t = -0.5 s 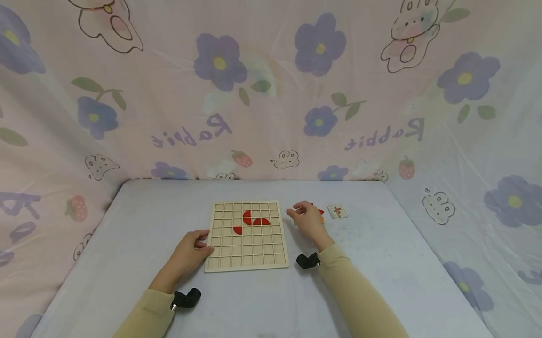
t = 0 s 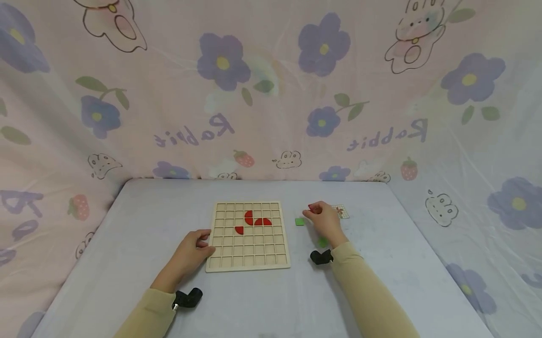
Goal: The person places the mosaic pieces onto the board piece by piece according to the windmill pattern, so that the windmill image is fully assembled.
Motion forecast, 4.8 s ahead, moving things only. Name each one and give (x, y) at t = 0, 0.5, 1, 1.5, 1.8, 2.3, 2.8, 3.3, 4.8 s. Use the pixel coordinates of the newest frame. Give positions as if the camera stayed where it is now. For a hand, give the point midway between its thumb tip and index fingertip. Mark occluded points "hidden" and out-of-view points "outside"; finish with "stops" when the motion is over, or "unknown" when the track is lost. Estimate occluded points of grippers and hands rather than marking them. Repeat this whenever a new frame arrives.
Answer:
red quarter-circle tile: (309, 212) (309, 212) (307, 213) (307, 213) (306, 213) (298, 212) (271, 220) (252, 228) (247, 230)
right hand: (310, 212) (312, 214) (308, 216) (308, 217) (308, 218) (301, 212) (275, 221) (256, 229) (247, 231)

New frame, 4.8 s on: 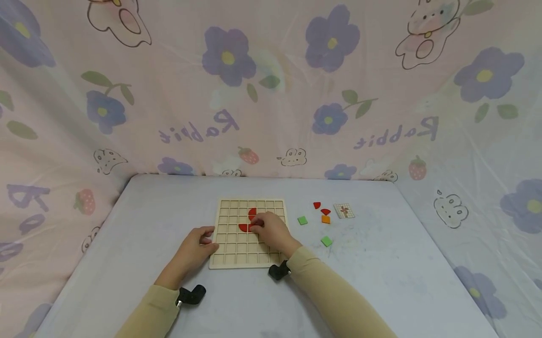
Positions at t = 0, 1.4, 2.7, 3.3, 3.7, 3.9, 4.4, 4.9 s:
red quarter-circle tile: (325, 211) (325, 211) (326, 211) (325, 211) (325, 211) (325, 211) (326, 211) (310, 207)
right hand: (251, 229) (287, 214) (322, 210) (328, 210) (329, 213) (329, 213) (329, 212) (314, 210)

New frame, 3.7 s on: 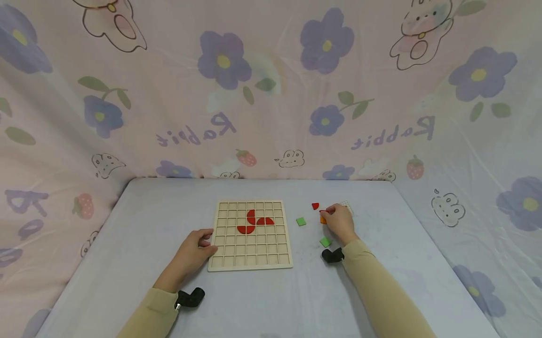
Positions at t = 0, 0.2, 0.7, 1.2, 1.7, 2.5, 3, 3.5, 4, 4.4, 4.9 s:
red quarter-circle tile: (324, 212) (323, 212) (324, 211) (308, 208) (283, 214) (261, 229) stops
right hand: (327, 214) (327, 214) (327, 213) (312, 211) (286, 217) (265, 229) stops

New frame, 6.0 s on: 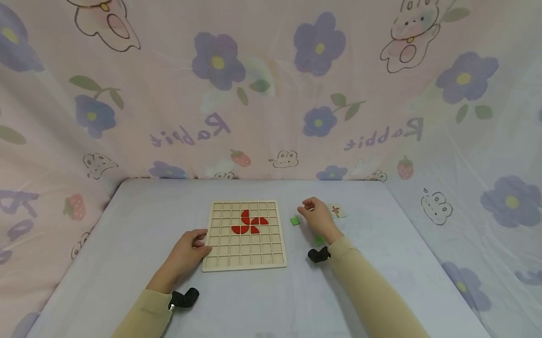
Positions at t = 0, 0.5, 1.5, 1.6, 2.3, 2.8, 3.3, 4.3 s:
red quarter-circle tile: (308, 206) (308, 206) (311, 201) (312, 202) (295, 205) (269, 227) (258, 236) (255, 238)
right hand: (303, 207) (314, 202) (311, 205) (311, 205) (295, 206) (272, 226) (260, 236) (258, 238)

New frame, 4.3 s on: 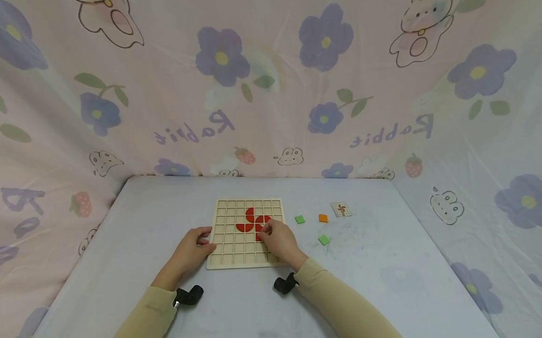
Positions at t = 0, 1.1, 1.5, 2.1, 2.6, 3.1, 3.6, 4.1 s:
right hand: (262, 236) (264, 239) (274, 228) (299, 218) stops

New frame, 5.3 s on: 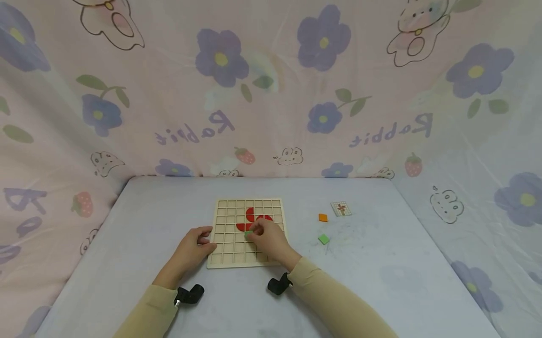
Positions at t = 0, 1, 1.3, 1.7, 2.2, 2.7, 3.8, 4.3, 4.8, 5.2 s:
orange square tile: (323, 218) (323, 218) (323, 218) (323, 218) (323, 218) hidden (323, 217) (325, 217) (322, 219) (306, 217)
right hand: (250, 236) (250, 237) (249, 238) (252, 235) (281, 217) (316, 213) (325, 219) (327, 220) (328, 219) (311, 218)

